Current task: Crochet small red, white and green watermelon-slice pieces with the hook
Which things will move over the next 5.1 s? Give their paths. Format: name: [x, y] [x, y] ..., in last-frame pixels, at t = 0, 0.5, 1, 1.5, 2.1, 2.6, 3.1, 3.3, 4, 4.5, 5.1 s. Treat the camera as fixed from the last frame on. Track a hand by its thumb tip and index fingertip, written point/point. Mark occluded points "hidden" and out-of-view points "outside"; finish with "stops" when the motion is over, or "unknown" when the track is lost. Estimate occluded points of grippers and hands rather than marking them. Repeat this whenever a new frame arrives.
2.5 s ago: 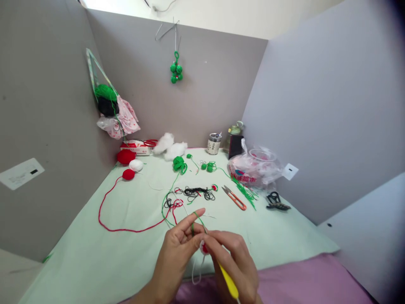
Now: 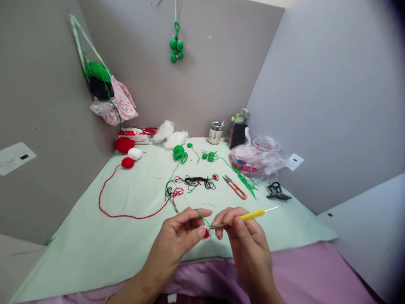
yellow-handled crochet hook: [247, 217] [263, 240] [256, 259] [253, 235] [254, 232] [256, 228] [257, 238] [256, 239] [258, 231] [255, 252] [245, 248]
left hand: [209, 227]/[211, 215] [211, 229]/[213, 214] [211, 230]/[207, 208] [207, 222]/[208, 206] [206, 218]/[205, 206] [207, 219]/[206, 207] [210, 222]/[207, 210] [211, 224]/[205, 203] [208, 222]/[206, 205] [207, 222]/[205, 210] [210, 223]/[204, 208]
right hand: [236, 217]/[224, 225] [237, 234]/[222, 238] [225, 237]/[212, 234] [229, 226]/[217, 229] [230, 224]/[216, 223] [234, 222]/[220, 226] [228, 228]/[216, 231] [228, 228]/[216, 227] [235, 225]/[221, 227] [224, 234]/[212, 233] [218, 228]/[209, 225]

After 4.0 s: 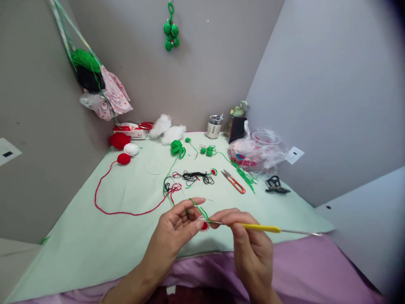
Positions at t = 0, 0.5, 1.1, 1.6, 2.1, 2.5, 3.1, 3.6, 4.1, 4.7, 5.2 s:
yellow-handled crochet hook: [258, 227] [255, 250] [245, 245] [237, 222] [231, 218] [238, 224] [239, 235] [240, 240] [234, 268] [246, 219] [224, 257]
left hand: [206, 218]/[204, 201] [205, 218]/[203, 206] [208, 220]/[201, 204] [195, 208]/[204, 199] [199, 210]/[207, 210] [194, 214]/[201, 204] [203, 212]/[199, 199] [207, 217]/[203, 203] [210, 217]/[209, 199] [209, 223]/[210, 204] [210, 215]/[209, 200]
right hand: [234, 221]/[220, 224] [223, 231]/[210, 231] [217, 225]/[207, 223] [211, 217]/[209, 219] [208, 221]/[208, 224] [211, 219]/[208, 221] [212, 219]/[207, 217] [212, 220]/[208, 218] [213, 235]/[208, 226] [226, 217]/[217, 218] [210, 227]/[202, 217]

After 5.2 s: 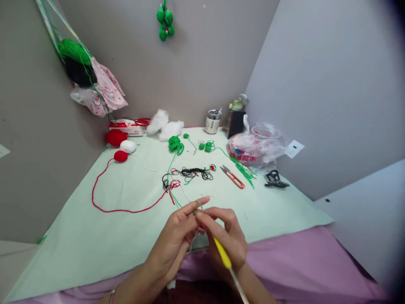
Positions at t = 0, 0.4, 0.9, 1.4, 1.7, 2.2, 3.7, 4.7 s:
yellow-handled crochet hook: [223, 253] [239, 218] [244, 206] [251, 247] [250, 245] [254, 236] [235, 276] [233, 240]
red and white crochet watermelon piece: [201, 228] [204, 225] [203, 223] [202, 219] [204, 218] [204, 222] stops
left hand: [207, 211]/[207, 196] [208, 216]/[206, 198] [206, 217]/[206, 203] [204, 218]/[205, 203] [207, 216]/[202, 197] [198, 205]/[207, 198] [205, 216]/[202, 200] [208, 215]/[204, 195]
right hand: [208, 223]/[200, 214] [217, 211]/[209, 213] [227, 206]/[218, 212] [220, 227]/[208, 227] [218, 224]/[208, 223] [224, 223]/[213, 222] [209, 237]/[200, 228] [209, 220]/[200, 213]

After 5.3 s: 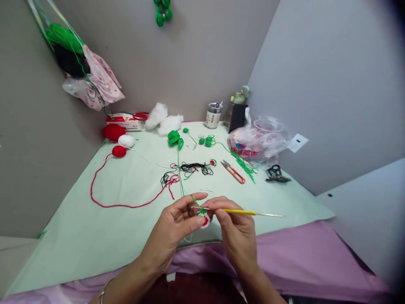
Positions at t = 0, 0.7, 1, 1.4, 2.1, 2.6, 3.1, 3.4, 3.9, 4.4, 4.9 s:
yellow-handled crochet hook: [239, 212] [253, 223] [244, 255] [241, 261] [234, 260] [220, 256] [245, 217] [227, 245] [238, 211] [241, 202] [243, 209]
red and white crochet watermelon piece: [204, 220] [201, 220] [200, 217] [201, 212] [203, 210] [201, 219] [205, 221] [201, 220] [205, 221] [195, 224] [203, 219]
left hand: [209, 216]/[206, 194] [204, 214]/[204, 198] [203, 206]/[203, 191] [198, 205]/[200, 194] [207, 213]/[203, 202] [207, 209]/[204, 193] [206, 213]/[207, 199] [205, 208]/[202, 191] [208, 215]/[207, 197] [200, 218]/[208, 199] [208, 216]/[207, 197]
right hand: [214, 207]/[207, 208] [224, 216]/[213, 218] [217, 227]/[204, 223] [214, 228]/[203, 221] [211, 225]/[200, 216] [204, 221]/[195, 214] [219, 212]/[210, 215] [205, 220]/[195, 211] [215, 208]/[206, 211] [226, 201]/[218, 208] [220, 208]/[211, 209]

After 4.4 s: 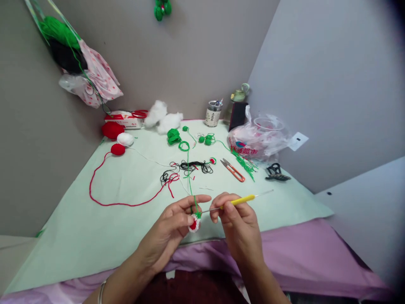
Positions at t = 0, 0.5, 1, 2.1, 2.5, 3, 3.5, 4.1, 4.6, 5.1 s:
yellow-handled crochet hook: [241, 201] [243, 208] [251, 212] [226, 271] [228, 273] [235, 275] [231, 266] [222, 258] [244, 226] [244, 216]
red and white crochet watermelon piece: [194, 223] [202, 218] [201, 217] [204, 218] [206, 218] [208, 220] [207, 217] [202, 217] [198, 215] [205, 215]
left hand: [200, 217]/[208, 198] [208, 215]/[207, 196] [203, 210]/[203, 195] [204, 204]/[207, 191] [206, 212]/[206, 194] [203, 210]/[208, 194] [208, 211]/[204, 194] [203, 212]/[198, 192] [201, 204]/[202, 187] [204, 207]/[204, 192]
right hand: [226, 200]/[218, 207] [220, 207]/[211, 208] [226, 210]/[215, 216] [210, 232]/[197, 225] [213, 233]/[200, 225] [217, 239]/[205, 226] [215, 228]/[202, 220] [207, 229]/[198, 213] [217, 215]/[206, 210] [215, 207]/[206, 206]

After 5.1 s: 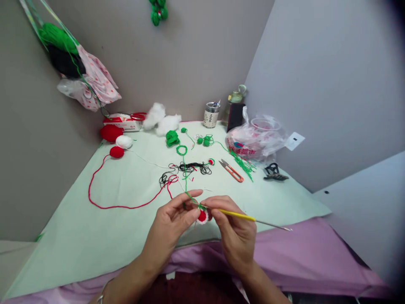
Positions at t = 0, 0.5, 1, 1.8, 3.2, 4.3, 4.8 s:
yellow-handled crochet hook: [240, 215] [243, 204] [236, 201] [251, 229] [235, 201] [242, 253] [243, 213]
red and white crochet watermelon piece: [202, 216] [188, 211] [201, 215] [199, 214] [200, 218] [198, 217] [201, 223]
left hand: [202, 208]/[202, 192] [196, 203]/[199, 194] [202, 211]/[202, 196] [200, 210]/[201, 198] [202, 208]/[202, 192] [200, 212]/[198, 195] [194, 199]/[210, 196]
right hand: [212, 208]/[203, 206] [219, 200]/[210, 201] [218, 202]/[210, 204] [221, 218]/[207, 219] [218, 200]/[209, 203] [213, 227]/[199, 223] [223, 212]/[212, 216]

